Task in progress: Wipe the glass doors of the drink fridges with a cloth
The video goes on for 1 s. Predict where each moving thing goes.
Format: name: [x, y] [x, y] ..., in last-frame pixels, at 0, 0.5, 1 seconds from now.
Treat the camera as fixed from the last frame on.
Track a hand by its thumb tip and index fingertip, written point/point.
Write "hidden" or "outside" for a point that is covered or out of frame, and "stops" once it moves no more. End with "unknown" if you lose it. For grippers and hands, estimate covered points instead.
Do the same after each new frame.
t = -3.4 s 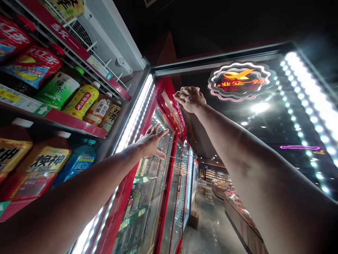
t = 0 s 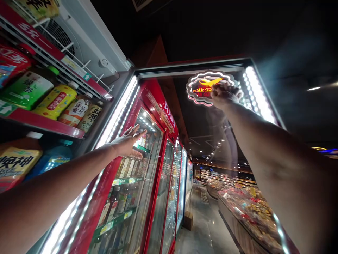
red-framed glass fridge door: [185, 187] [185, 186] [180, 180]
left hand: [142, 157]/[146, 130] [143, 158]/[145, 126] [144, 149]/[145, 126]

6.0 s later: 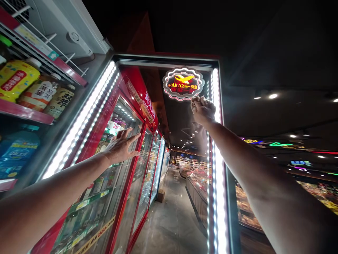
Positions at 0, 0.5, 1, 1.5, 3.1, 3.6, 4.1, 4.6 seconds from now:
brown cleaning cloth: [201, 105] [198, 105] [198, 118] [196, 156] hidden hidden hidden hidden
red-framed glass fridge door: [145, 183] [145, 181] [145, 189] [139, 193] [152, 217] outside hidden hidden
left hand: [138, 152]/[140, 135] [137, 151]/[146, 133] [142, 155]/[153, 142] [155, 168]/[154, 149] unknown
right hand: [190, 108]/[188, 101] [190, 111]/[190, 102] [195, 124]/[192, 113] [200, 162]/[189, 148] unknown

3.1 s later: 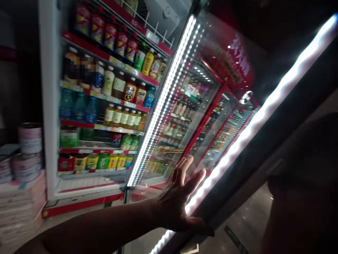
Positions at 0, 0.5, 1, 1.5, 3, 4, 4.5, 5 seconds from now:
red-framed glass fridge door: [198, 145] [163, 134] [102, 122] [106, 104] [110, 80] stops
left hand: [207, 243]/[202, 170] [92, 218]/[70, 172] outside [22, 117]/[24, 120] [38, 89]/[23, 70] [59, 59]/[53, 38] [67, 60]/[54, 38] [75, 60]/[67, 40]

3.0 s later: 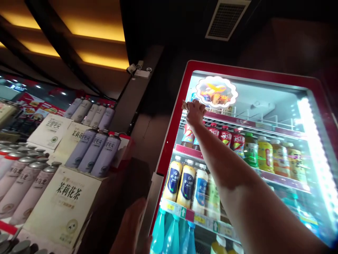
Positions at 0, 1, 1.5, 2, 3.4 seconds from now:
brown cleaning cloth: [190, 107] [190, 96] [190, 91] [196, 100] hidden
left hand: [144, 230]/[143, 203] [175, 176]/[173, 154] [182, 175]/[174, 154] [190, 174]/[184, 153] [199, 136]/[190, 118]

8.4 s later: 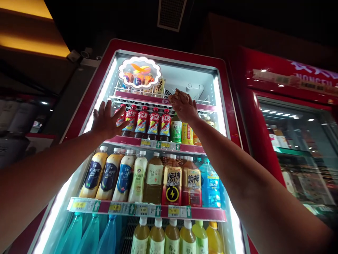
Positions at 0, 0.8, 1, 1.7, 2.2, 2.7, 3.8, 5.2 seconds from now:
brown cleaning cloth: [179, 99] [162, 90] [154, 93] [133, 92] [126, 87] [115, 84] [111, 93] [164, 96]
left hand: [129, 121]/[124, 107] [125, 125]/[119, 110] [122, 126]/[119, 111] [114, 131]/[112, 115] [108, 132]/[109, 118] [105, 132]/[109, 118] [96, 132]/[101, 123] [100, 130]/[104, 119]
right hand: [172, 105]/[171, 97] [153, 97]/[155, 90] [146, 99]/[148, 90] [125, 97]/[128, 87] [117, 94]/[118, 84] [106, 91]/[109, 83] [104, 103]/[106, 94] [155, 102]/[157, 94]

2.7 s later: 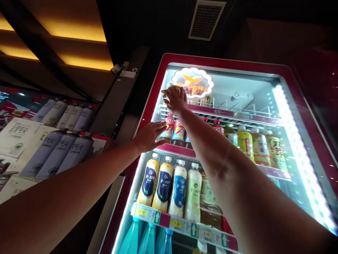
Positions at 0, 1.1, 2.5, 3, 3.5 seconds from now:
brown cleaning cloth: [172, 94] [172, 103] [227, 107] [244, 110] [260, 115]
left hand: [168, 141]/[167, 127] [159, 141]/[161, 131] [163, 139]/[164, 128] stops
right hand: [164, 101]/[164, 93] [165, 113]/[165, 103] [216, 113]/[215, 104] [236, 116]/[234, 107] [252, 123]/[249, 114]

